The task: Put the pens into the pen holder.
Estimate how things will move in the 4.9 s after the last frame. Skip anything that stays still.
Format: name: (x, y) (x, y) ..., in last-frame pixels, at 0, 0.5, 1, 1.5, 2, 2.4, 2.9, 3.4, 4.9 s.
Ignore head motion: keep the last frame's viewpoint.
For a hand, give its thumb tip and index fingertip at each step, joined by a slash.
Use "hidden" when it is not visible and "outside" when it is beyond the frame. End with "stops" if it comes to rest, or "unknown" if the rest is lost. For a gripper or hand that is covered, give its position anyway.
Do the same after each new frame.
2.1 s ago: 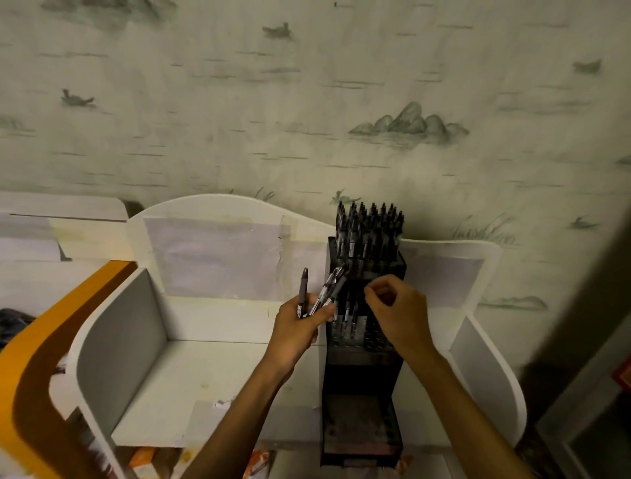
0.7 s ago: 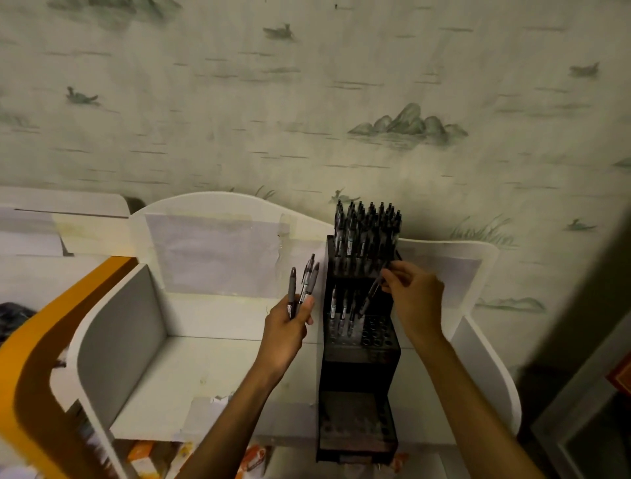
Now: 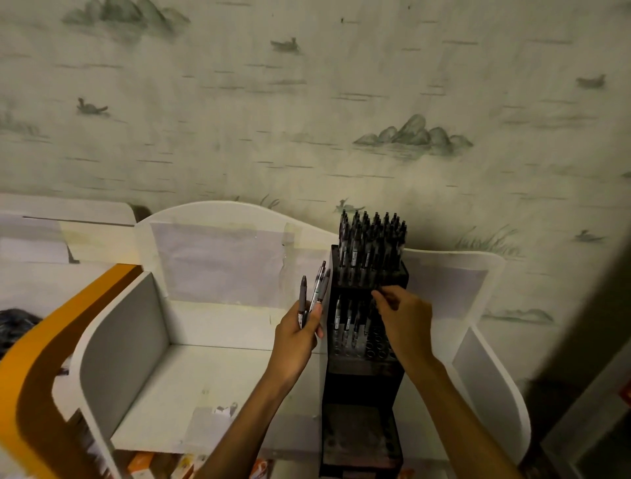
bunch of black pens: (313, 294) (320, 299) (326, 306) (329, 315) (320, 313) (312, 306) (315, 304) (325, 305) hidden
black gel pen: hidden hidden hidden (350, 300) (386, 280) (391, 307) (381, 314) (380, 324) hidden
left hand: (317, 302)/(324, 308) (322, 306)/(330, 312) (330, 312)/(338, 324) (343, 318)/(348, 328) (323, 321)/(327, 333) (316, 312)/(320, 321) (319, 310)/(325, 316) (328, 311)/(334, 315) (332, 319)/(334, 327)
right hand: (373, 293)/(376, 289) (371, 305)/(370, 300) (380, 297)/(381, 294) (356, 287)/(354, 284) (407, 265)/(409, 262) (399, 286)/(403, 273) (385, 294)/(388, 284) (381, 304)/(383, 298) (406, 285)/(410, 285)

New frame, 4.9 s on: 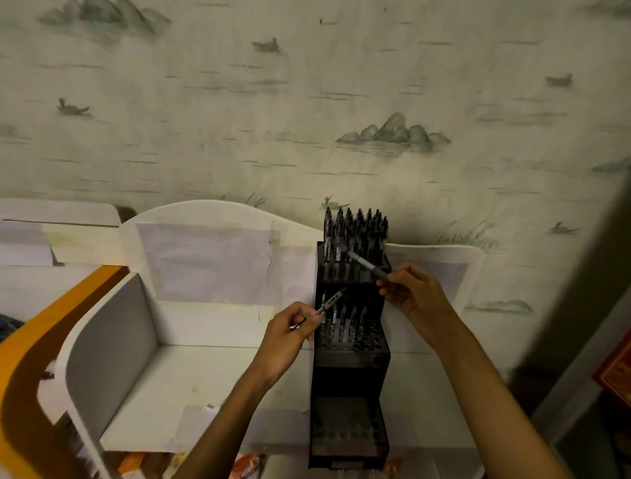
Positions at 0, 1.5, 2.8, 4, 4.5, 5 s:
black gel pen: (369, 266) (374, 325) hidden hidden hidden hidden
black gel pen: (319, 309) (317, 310) (314, 310) (329, 304) (323, 312) (323, 324)
left hand: (317, 313)/(320, 320) (314, 313)/(317, 318) (312, 315)/(313, 316) (301, 323)/(300, 310) stops
right hand: (388, 278)/(391, 278) (373, 312)/(375, 313) (357, 302)/(358, 293) (328, 303)/(329, 298) (322, 307)/(324, 308) (321, 317)/(324, 317)

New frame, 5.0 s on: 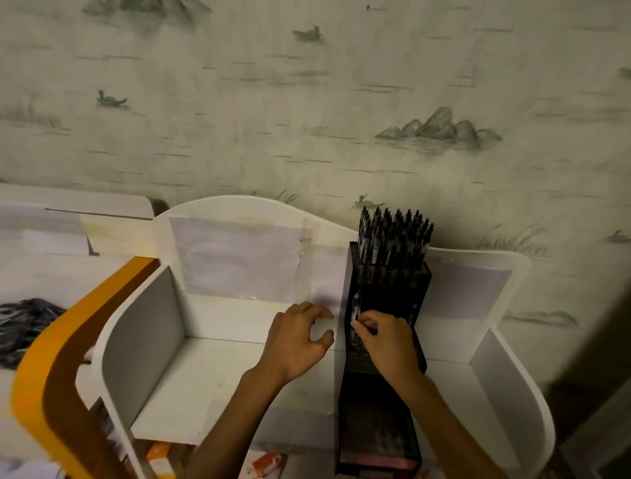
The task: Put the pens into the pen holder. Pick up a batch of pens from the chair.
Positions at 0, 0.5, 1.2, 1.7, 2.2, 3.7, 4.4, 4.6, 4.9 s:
left hand: (333, 328)/(332, 315) (329, 337)/(328, 323) (121, 392)/(134, 363) outside outside outside outside outside outside
right hand: (353, 321)/(356, 320) (354, 332)/(359, 335) (158, 376)/(156, 358) outside outside outside (6, 335)/(10, 331) (15, 336)/(17, 332) (20, 335)/(23, 331)

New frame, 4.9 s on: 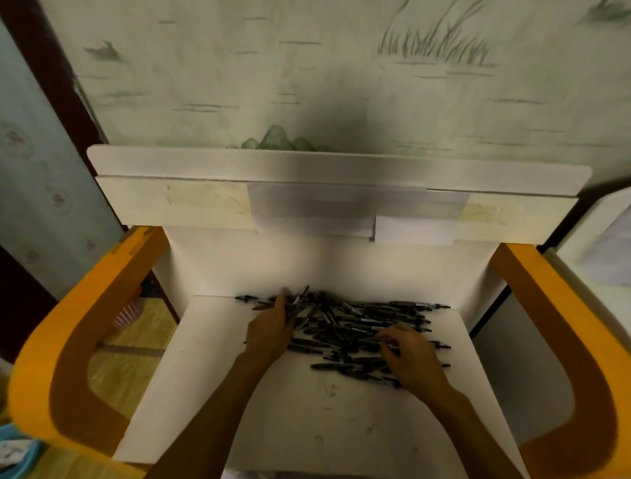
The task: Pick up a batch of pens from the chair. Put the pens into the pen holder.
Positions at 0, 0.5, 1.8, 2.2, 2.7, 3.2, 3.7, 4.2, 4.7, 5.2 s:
bunch of black pens: (292, 307) (294, 304) (288, 354) (274, 319) (268, 346) (281, 334) (412, 342) outside outside outside
left hand: (295, 311)/(284, 297) (291, 317)/(288, 313) (297, 359)/(289, 341) (296, 326)/(288, 327) (288, 345)/(280, 346) (295, 340)/(289, 330) (426, 358)/(424, 364) outside outside outside
right hand: (380, 343)/(374, 336) (388, 345)/(382, 338) (365, 340)/(359, 334) (347, 331)/(340, 325) (341, 329)/(335, 321) (355, 339)/(353, 328) (484, 387)/(477, 368) outside outside outside

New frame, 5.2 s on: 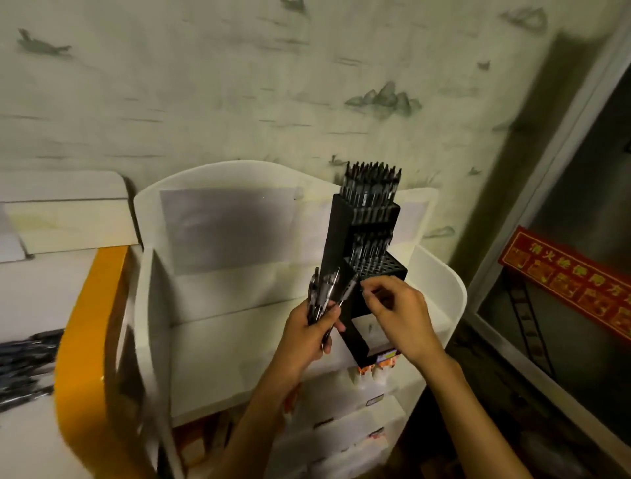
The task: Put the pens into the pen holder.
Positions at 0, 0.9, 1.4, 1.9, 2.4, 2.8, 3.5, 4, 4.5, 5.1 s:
bunch of black pens: (325, 296) (358, 260) (366, 268) (339, 261) (346, 258) (348, 255) (360, 258) (357, 264) (334, 265) (338, 259)
black gel pen: hidden (366, 252) (387, 232) (377, 236) (374, 244) (369, 258) hidden hidden hidden hidden
black gel pen: hidden hidden hidden hidden hidden hidden (367, 253) (378, 229) (394, 224) (379, 252)
left hand: (335, 306)/(336, 310) (374, 264)/(371, 272) (377, 271)/(378, 288) (350, 265)/(355, 268) (356, 258)/(359, 266) (359, 258)/(358, 258) (375, 260)/(376, 266) (367, 268)/(371, 277) (342, 272)/(348, 275) (348, 262)/(348, 261)
right hand: (366, 293)/(361, 284) (370, 249)/(368, 246) (396, 216)/(392, 214) (377, 225)/(379, 219) (373, 231)/(374, 226) (366, 244)/(365, 241) (372, 242)/(369, 242) (391, 206)/(387, 205) (403, 204)/(400, 202) (376, 237)/(374, 233)

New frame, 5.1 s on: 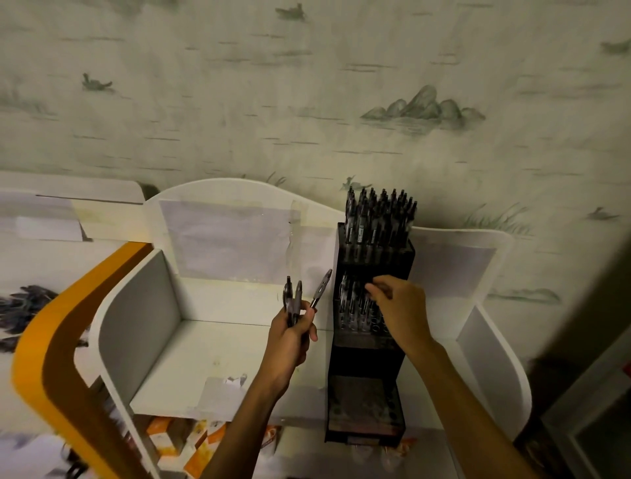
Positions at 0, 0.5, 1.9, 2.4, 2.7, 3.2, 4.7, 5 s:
bunch of black pens: (300, 300) (319, 302) (311, 301) (311, 298) (315, 299) (306, 302) stops
black gel pen: hidden hidden (394, 281) (383, 294) (381, 304) hidden hidden hidden
black gel pen: hidden hidden (326, 289) (325, 284) (329, 285) (347, 294) (390, 302) (391, 308)
left hand: (310, 307)/(315, 306) (328, 307)/(332, 323) (316, 304)/(322, 309) (315, 300)/(320, 297) (318, 299)/(325, 300) (328, 305)/(328, 319) (316, 301)/(307, 323) (318, 303)/(310, 325)
right hand: (368, 284)/(370, 278) (372, 270)/(370, 269) (401, 261)/(402, 252) (382, 273)/(384, 266) (378, 284)/(378, 281) (373, 277)/(374, 272) (389, 290)/(390, 287) (389, 293)/(392, 291)

